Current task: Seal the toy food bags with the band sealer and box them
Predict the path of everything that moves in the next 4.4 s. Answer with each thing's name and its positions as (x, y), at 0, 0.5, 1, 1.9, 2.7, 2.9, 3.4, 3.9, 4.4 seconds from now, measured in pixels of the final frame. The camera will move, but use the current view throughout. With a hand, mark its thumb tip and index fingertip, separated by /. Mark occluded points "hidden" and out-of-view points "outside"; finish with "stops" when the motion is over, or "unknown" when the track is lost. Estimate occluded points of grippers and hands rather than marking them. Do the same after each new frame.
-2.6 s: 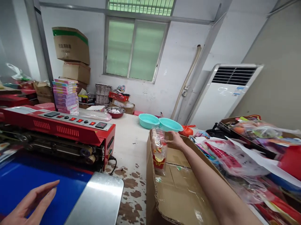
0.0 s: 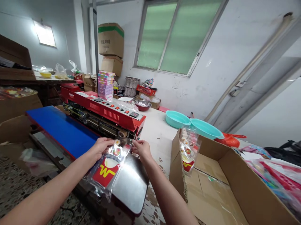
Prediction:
clear bag of toy food: (111, 166) (91, 141) (72, 117) (72, 117) hidden hidden hidden hidden hidden
clear bag of toy food: hidden (192, 153) (193, 152) (123, 192) (123, 191) (122, 192) (120, 191) stops
right hand: (132, 140)/(137, 143) (193, 137)/(196, 129) (200, 141)/(205, 145) (154, 156)/(150, 154) (140, 162)/(141, 157) (141, 162)/(139, 159) (135, 159)/(138, 156) (134, 158)/(138, 154) (134, 158)/(139, 153)

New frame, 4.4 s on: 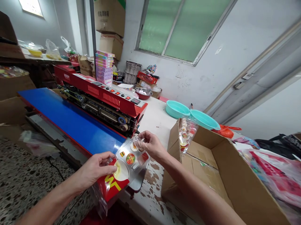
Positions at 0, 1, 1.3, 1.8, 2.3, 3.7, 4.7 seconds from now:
left hand: (118, 167)/(117, 162) (118, 166)/(118, 162) (119, 164)/(118, 161) (118, 165)/(117, 161) (118, 166)/(117, 162) (129, 130)/(127, 130) (131, 134)/(128, 133)
right hand: (134, 143)/(139, 139) (136, 147)/(140, 140) (133, 145)/(140, 140) (134, 142)/(139, 139) (133, 146)/(139, 140) (137, 136)/(142, 137) (139, 140)/(144, 142)

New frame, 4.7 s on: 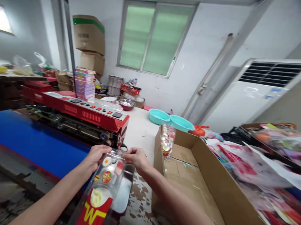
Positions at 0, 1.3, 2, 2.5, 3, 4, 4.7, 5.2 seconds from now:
clear bag of toy food: (102, 189) (102, 188) (100, 189) (109, 160) (106, 181) (99, 176) (65, 160) (47, 128)
left hand: (112, 149)/(110, 149) (114, 148)/(112, 148) (113, 147)/(112, 148) (111, 149)/(107, 147) (111, 149)/(107, 149) (108, 149)/(104, 147) (77, 137)/(72, 135) unknown

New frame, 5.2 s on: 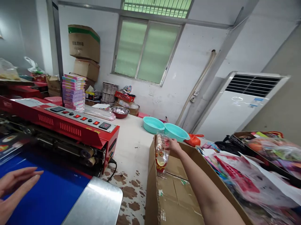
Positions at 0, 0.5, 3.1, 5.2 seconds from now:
clear bag of toy food: (162, 154) (167, 143) hidden hidden
right hand: (166, 148)/(167, 141) (177, 133)/(177, 133) (167, 138)/(171, 139) (163, 139)/(168, 131)

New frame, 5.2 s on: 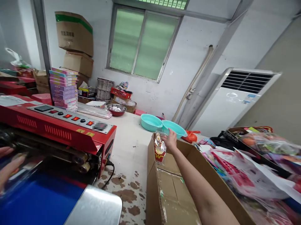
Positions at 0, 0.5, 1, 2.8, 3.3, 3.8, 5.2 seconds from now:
clear bag of toy food: (160, 148) (161, 147) (122, 215) hidden hidden hidden hidden
clear bag of toy food: hidden hidden hidden (163, 149) (159, 146) (164, 140) outside
right hand: (163, 138)/(168, 129) (164, 138)/(170, 140) (146, 160)/(147, 155) (116, 160)/(120, 157) (165, 137)/(167, 129) (167, 134)/(171, 135) (92, 186)/(101, 179)

